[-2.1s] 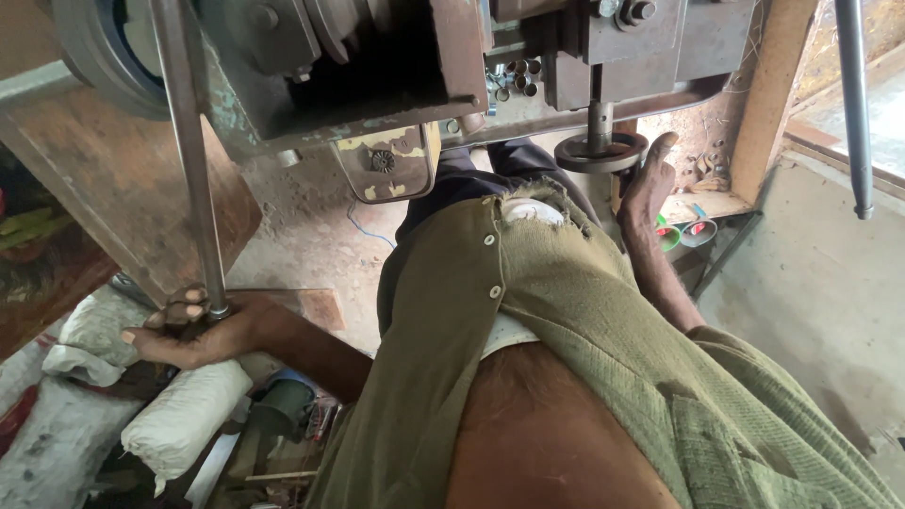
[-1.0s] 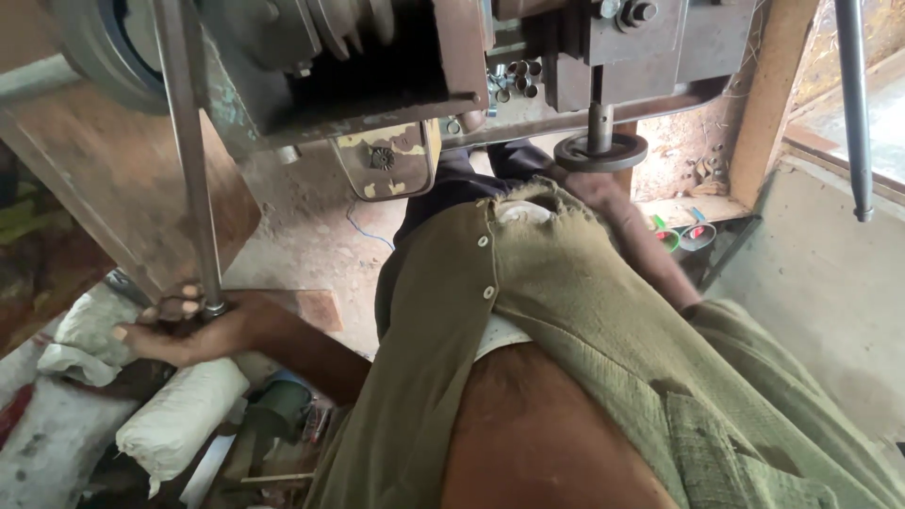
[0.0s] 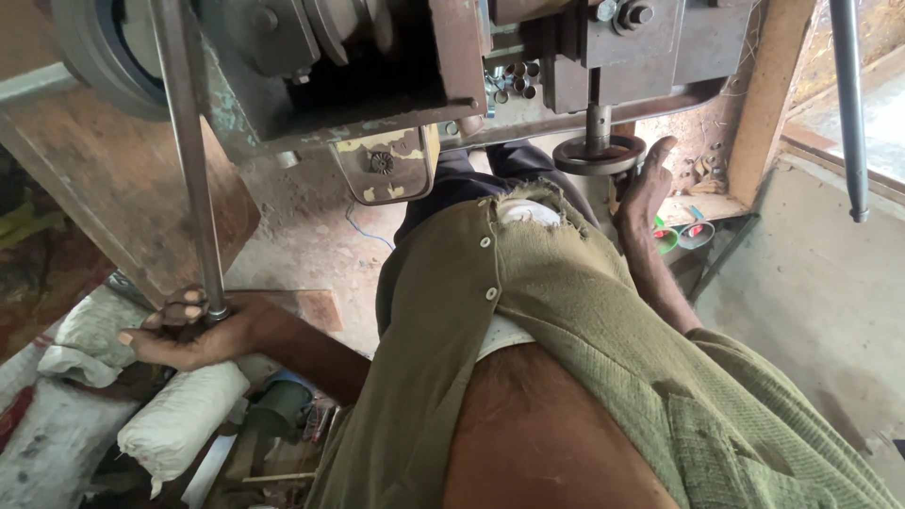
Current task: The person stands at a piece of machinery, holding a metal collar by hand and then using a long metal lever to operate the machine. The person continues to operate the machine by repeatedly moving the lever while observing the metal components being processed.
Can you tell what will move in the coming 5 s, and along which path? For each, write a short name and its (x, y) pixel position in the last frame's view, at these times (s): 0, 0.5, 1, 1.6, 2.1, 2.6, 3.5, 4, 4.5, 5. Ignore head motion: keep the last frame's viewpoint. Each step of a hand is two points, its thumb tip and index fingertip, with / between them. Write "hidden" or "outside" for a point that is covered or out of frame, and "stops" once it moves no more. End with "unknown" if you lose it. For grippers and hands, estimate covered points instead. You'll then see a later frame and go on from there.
long steel lever: (191, 150) (190, 153) (212, 157) (194, 152) (196, 150) (197, 149) (199, 154) (242, 153) stops
left hand: (171, 310)/(126, 334) (170, 315)/(131, 337) (187, 306)/(138, 340) (176, 309)/(127, 335) (184, 298)/(132, 337) (184, 294)/(130, 335) (193, 295)/(141, 339) (237, 308)/(219, 321) (201, 336)/(237, 319) (238, 308)/(209, 320)
right hand: (676, 141)/(619, 165) (577, 157)/(579, 157) (587, 165)/(577, 163) (573, 166)/(571, 160) (675, 152)/(620, 162) (571, 177)/(572, 163) (553, 169)/(559, 167) (562, 164)/(568, 165) stops

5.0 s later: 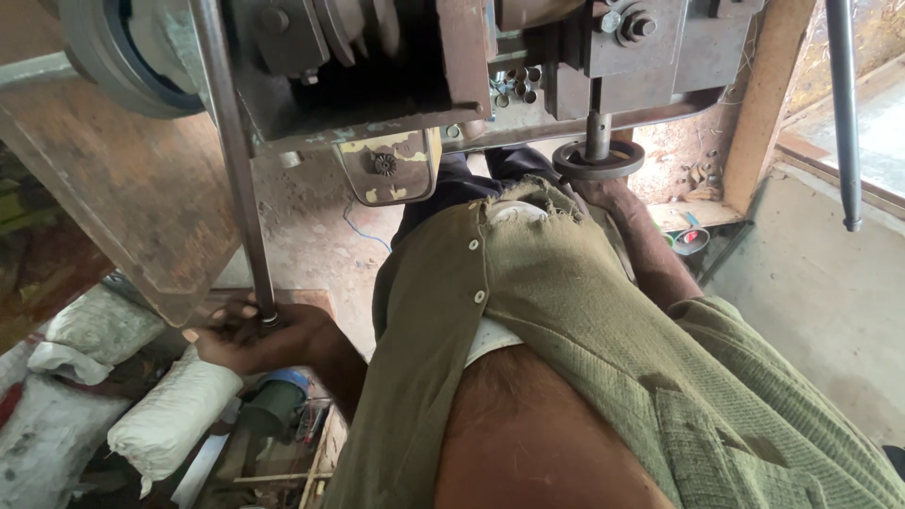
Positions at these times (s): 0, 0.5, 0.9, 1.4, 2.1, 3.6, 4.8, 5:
long steel lever: (236, 156) (197, 162) (201, 155) (199, 155) (197, 154) (233, 156) (315, 105) (315, 105)
round metal handwheel: (600, 160) (595, 161) (601, 159) (601, 155) (601, 156) (601, 161) (621, 139) (621, 139)
left hand: (233, 309)/(204, 321) (151, 353)/(149, 350) (137, 354)/(171, 327) (135, 352)/(172, 329) (148, 347)/(148, 324) (223, 296)/(213, 307) (506, 117)/(516, 67) (633, 138)/(615, 127)
right hand: (563, 164)/(565, 168) (584, 193)/(576, 188) (574, 176)/(567, 175) (670, 153)/(617, 169) (683, 144)/(632, 177) (568, 164)/(567, 165) outside outside

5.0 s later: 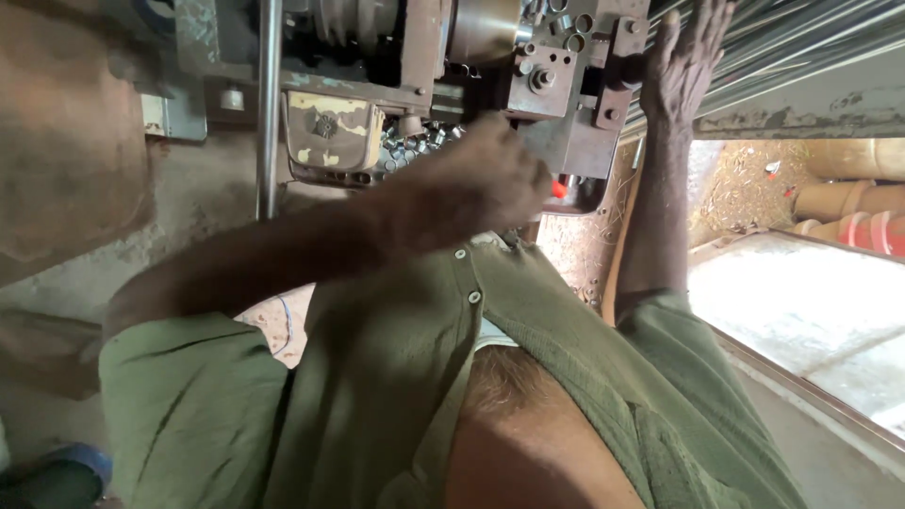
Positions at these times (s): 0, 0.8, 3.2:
left hand: (531, 183)/(519, 174) (540, 148)/(542, 139) outside
right hand: (672, 24)/outside (665, 40)/(666, 43) (710, 54)/(714, 43)

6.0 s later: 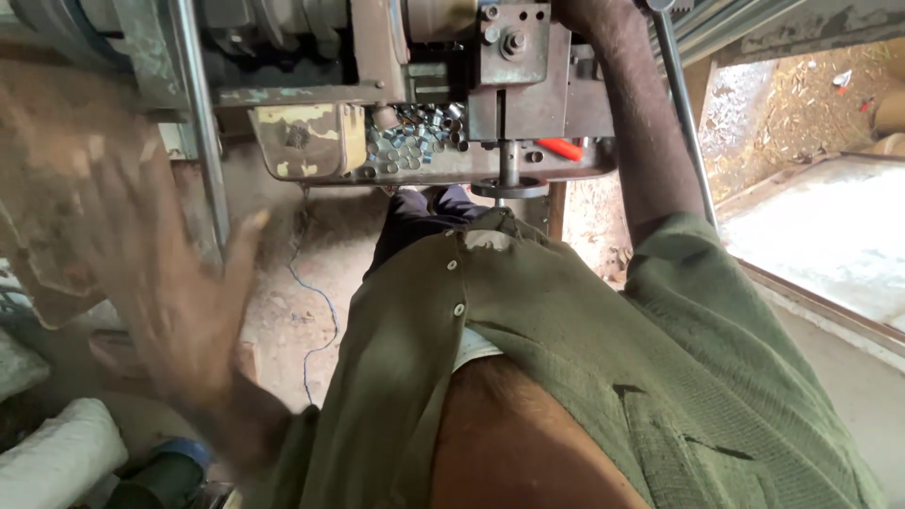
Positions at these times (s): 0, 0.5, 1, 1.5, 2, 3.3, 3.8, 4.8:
long steel lever: (202, 113) (217, 132) (219, 145) (144, 152) (137, 134) (105, 95) stops
round metal handwheel: (509, 188) (509, 188) (509, 188) (512, 195) (516, 194) (522, 182) (517, 169) (518, 178)
left hand: (271, 216)/(158, 155) (254, 221)/(261, 224) (168, 254)/(193, 230) (47, 321)/(56, 277) (34, 324)/(48, 280) outside/(5, 296) outside (1, 319)/outside

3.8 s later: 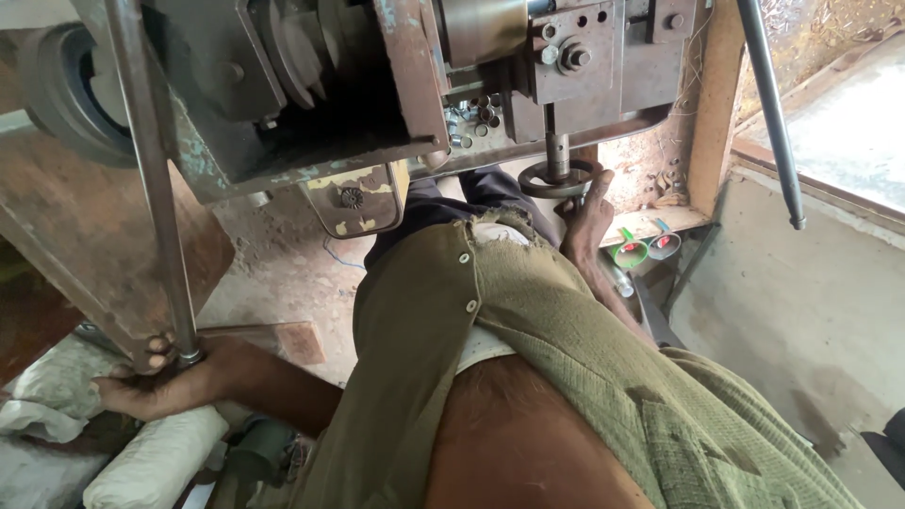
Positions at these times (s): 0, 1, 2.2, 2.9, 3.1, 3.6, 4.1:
left hand: (116, 391)/(111, 379) (127, 392)/(116, 369) (147, 364)/(94, 390) (142, 383)/(104, 372) (144, 380)/(103, 378) (113, 399)/(120, 368) (160, 358)/(112, 382)
right hand: (610, 178)/(571, 177) (630, 170)/(597, 206) (543, 198)/(540, 191) (601, 183)/(569, 191) (625, 176)/(583, 203) (620, 172)/(589, 196) (577, 197)/(568, 198)

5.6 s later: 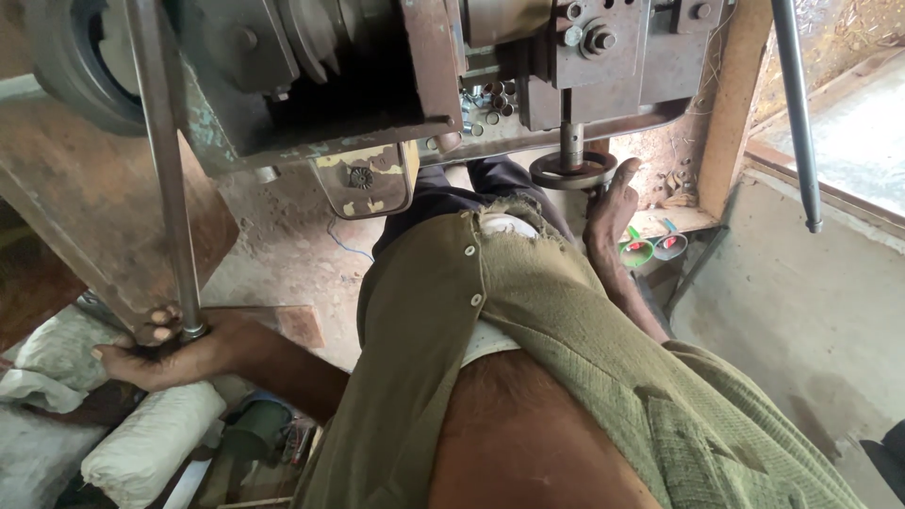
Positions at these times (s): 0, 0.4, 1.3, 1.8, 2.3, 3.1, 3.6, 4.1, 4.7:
long steel lever: (168, 167) (168, 168) (183, 168) (170, 168) (169, 167) (174, 172) (193, 170) (174, 171) (168, 166)
left hand: (149, 350)/(106, 344) (132, 359)/(103, 341) (174, 311)/(123, 362) (152, 318)/(103, 357) (153, 313)/(106, 352) (159, 318)/(110, 354) (155, 347)/(126, 352) (142, 349)/(106, 342) (121, 357)/(113, 335)
right hand: (639, 166)/(593, 186) (639, 161)/(604, 181) (560, 171)/(550, 169) (569, 176)/(561, 172) (640, 162)/(595, 182) (553, 175)/(548, 173) (566, 172)/(551, 167) (579, 179)/(581, 167) (643, 159)/(594, 185)

